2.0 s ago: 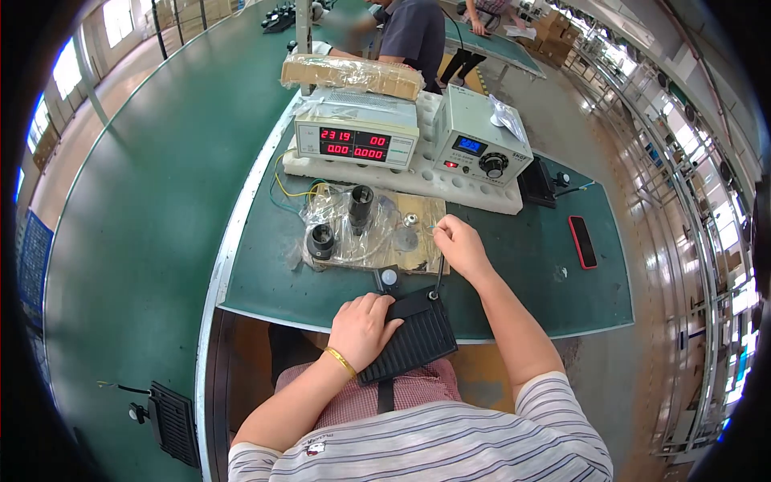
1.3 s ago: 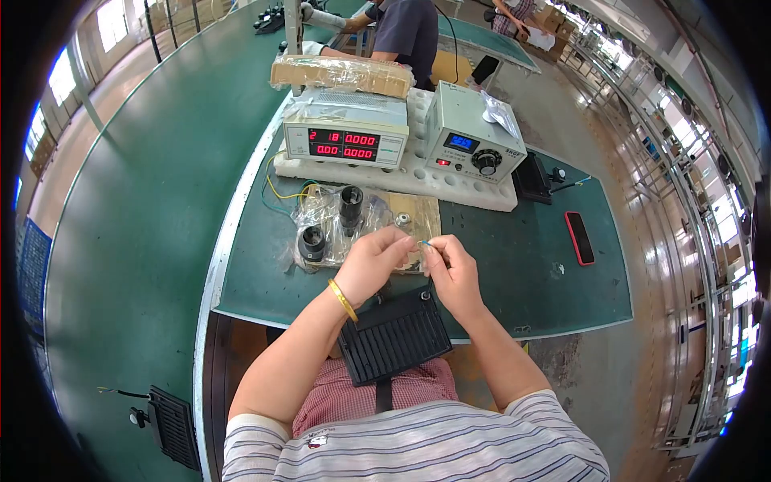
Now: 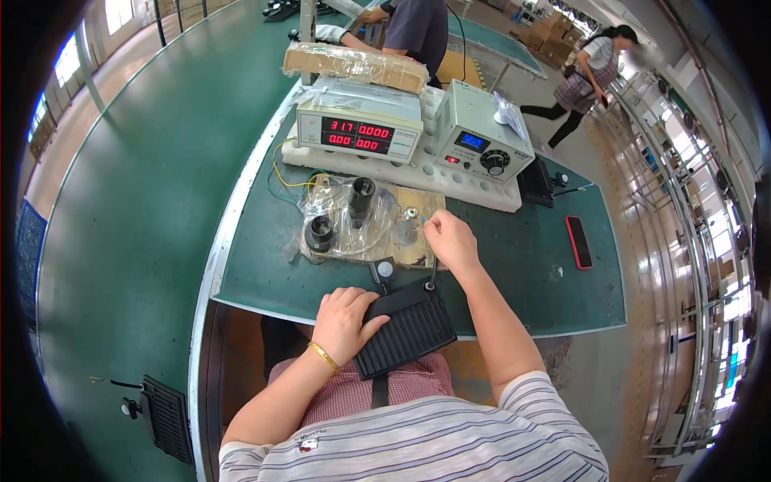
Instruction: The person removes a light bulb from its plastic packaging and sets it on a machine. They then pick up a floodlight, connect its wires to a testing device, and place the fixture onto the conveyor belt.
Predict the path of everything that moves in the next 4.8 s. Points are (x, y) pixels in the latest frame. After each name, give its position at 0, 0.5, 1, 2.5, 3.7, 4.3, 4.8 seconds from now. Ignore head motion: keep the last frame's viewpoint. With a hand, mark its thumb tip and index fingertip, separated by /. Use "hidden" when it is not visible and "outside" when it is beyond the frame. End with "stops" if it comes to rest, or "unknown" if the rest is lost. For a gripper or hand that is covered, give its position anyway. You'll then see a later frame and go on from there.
large black floodlight with sensor: (404, 329) (403, 328) (402, 326) (164, 335) (159, 411) stops
large black floodlight with sensor: hidden (213, 162) (213, 162) (213, 162) (216, 151) (175, 295) (178, 286)
left hand: (385, 320)/(375, 298) (387, 318)/(375, 297) (386, 319)/(374, 298) (149, 343)/(140, 340) (229, 170)/(222, 162) (159, 299)/(149, 296) (156, 289)/(145, 283)
right hand: (429, 225)/(434, 228) (427, 223)/(432, 225) (427, 223)/(432, 225) (477, 243)/(474, 236) (688, 243)/(680, 282) (731, 305)/(696, 379) (545, 311)/(517, 336)

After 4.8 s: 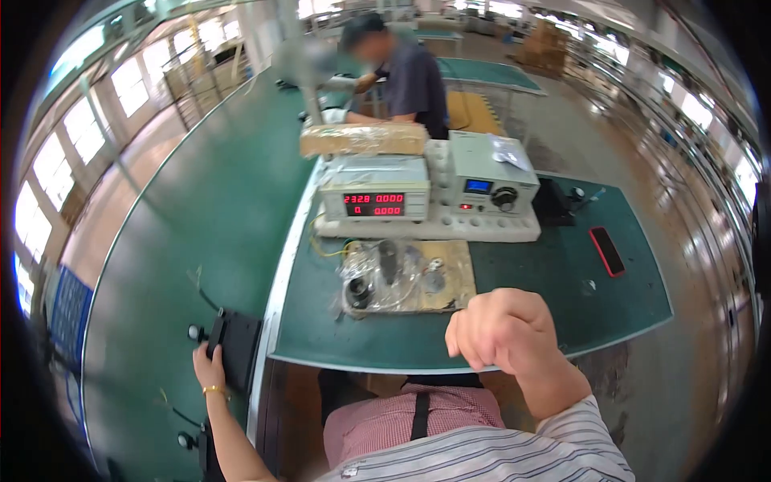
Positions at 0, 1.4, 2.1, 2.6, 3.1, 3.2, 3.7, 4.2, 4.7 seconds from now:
large black floodlight with sensor: (236, 347) (454, 367) (449, 361) (450, 358) (449, 359) (449, 359) (334, 372) (224, 478) outside
left hand: (216, 349)/(205, 344) (435, 353)/(425, 336) (434, 349)/(422, 333) (433, 348)/(421, 333) (433, 349)/(421, 334) (434, 349)/(422, 334) (308, 373)/(293, 358) (204, 479)/(196, 475) (219, 335)/(216, 334)
right hand: (506, 324)/(489, 347) (464, 261)/(468, 262) (448, 271)/(454, 269) (447, 269)/(453, 266) (447, 270)/(453, 265) (449, 269)/(454, 265) (483, 241)/(477, 231) (521, 256)/(518, 248) (509, 262)/(504, 257)

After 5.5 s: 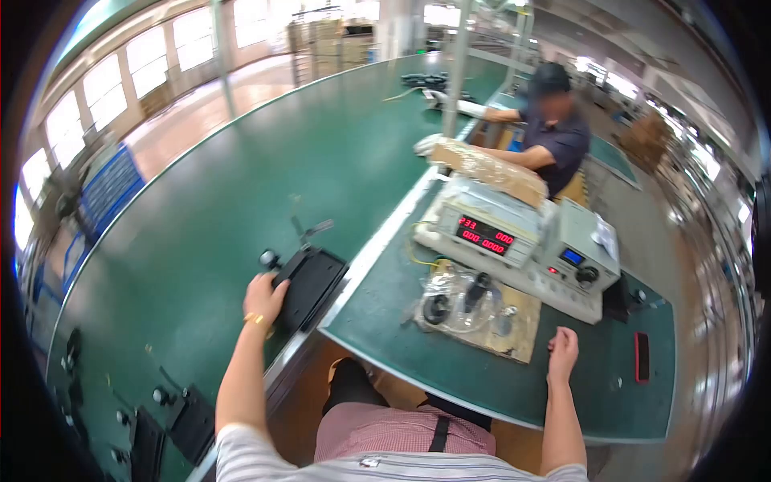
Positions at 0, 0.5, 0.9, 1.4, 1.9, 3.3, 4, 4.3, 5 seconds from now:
large black floodlight with tagged cable: (308, 287) (446, 411) (474, 416) (489, 418) (484, 414) (486, 402) (447, 391) (335, 365) (127, 351)
left hand: (286, 283)/(277, 277) (421, 394)/(420, 374) (453, 399)/(452, 380) (467, 401)/(464, 384) (470, 397)/(467, 379) (473, 385)/(468, 369) (422, 381)/(419, 360) (318, 355)/(307, 336) (156, 309)/(146, 303)
right hand: (561, 331)/(557, 329) (488, 338)/(471, 328) (531, 320)/(526, 314) (543, 323)/(548, 321) (525, 327)/(524, 331) (517, 324)/(519, 326) (526, 284)/(522, 262) (519, 274)/(522, 254) (403, 363)/(395, 357)

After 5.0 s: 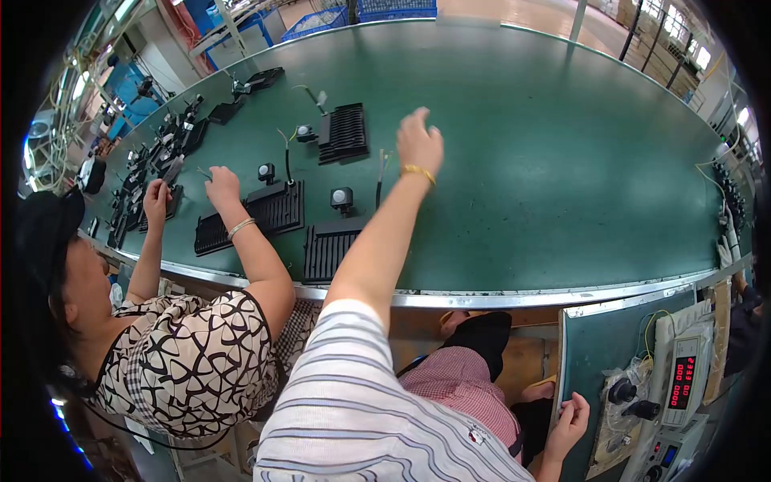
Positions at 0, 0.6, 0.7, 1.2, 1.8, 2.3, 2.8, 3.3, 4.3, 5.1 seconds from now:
large black floodlight with tagged cable: (343, 133) (343, 133) (343, 133) (329, 126) (262, 136) stops
left hand: (430, 131)/(420, 115) (433, 203)/(420, 183) (439, 187)/(426, 167) (373, 133)/(352, 133) (492, 156)/(477, 137) (566, 239)/(564, 228) (569, 234)/(568, 220) stops
right hand: (571, 406)/(572, 396) (571, 411)/(569, 405) (570, 411)/(568, 405) (568, 404)/(568, 397) (568, 408)/(569, 402) (568, 418)/(566, 414) (563, 415)/(565, 411) stops

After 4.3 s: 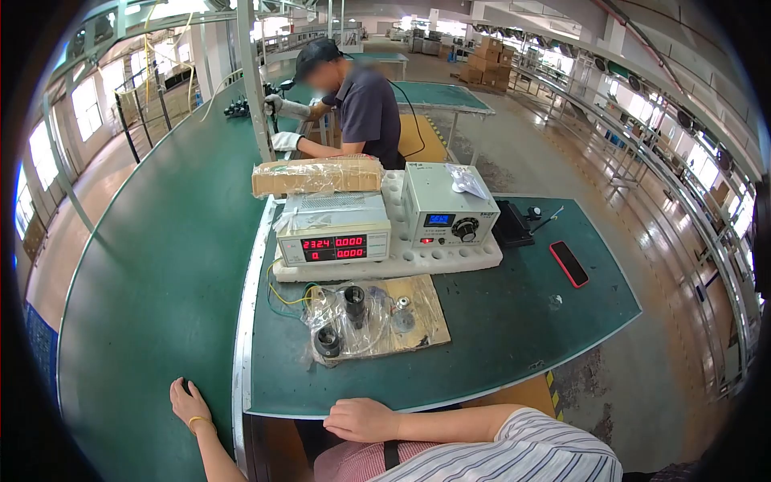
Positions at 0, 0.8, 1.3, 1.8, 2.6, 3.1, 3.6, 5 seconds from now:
small black floodlight with sensor: hidden hidden hidden hidden hidden (230, 284) (228, 297) (406, 411)
right hand: (334, 431)/(331, 425) (331, 429)/(331, 424) (332, 429)/(329, 423) (333, 431)/(334, 426) (334, 430)/(341, 427) (331, 430)/(329, 426) (332, 430)/(330, 426) (386, 359)/(391, 353)

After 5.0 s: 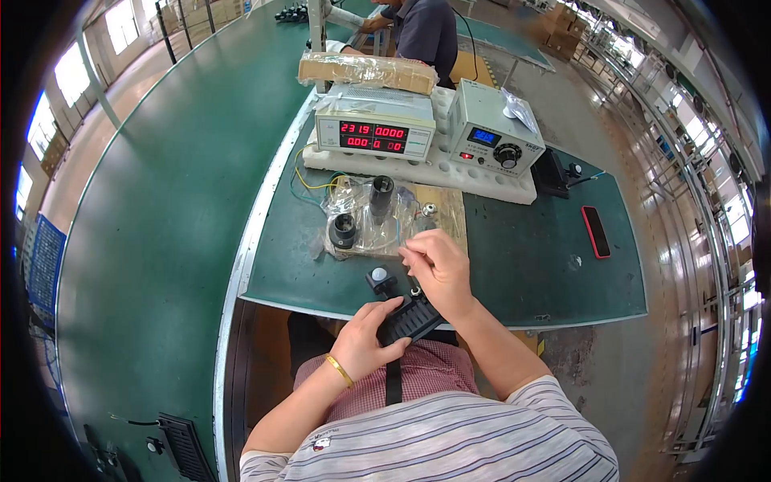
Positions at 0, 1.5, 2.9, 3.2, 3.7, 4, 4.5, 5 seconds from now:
small black floodlight with sensor: (408, 321) (434, 298) (448, 300) (453, 298) (454, 293) (453, 290) (451, 291) (407, 296)
left hand: (405, 344)/(399, 299) (424, 309)/(423, 281) (442, 329)/(436, 287) (442, 326)/(441, 284) (444, 320)/(441, 277) (443, 319)/(441, 276) (443, 318)/(440, 276) (392, 331)/(382, 284)
right hand: (404, 253)/(410, 248) (450, 228)/(448, 232) (444, 224)/(448, 229) (446, 221)/(451, 225) (447, 216)/(452, 218) (446, 214)/(452, 218) (446, 214)/(453, 216) (457, 203)/(449, 202)

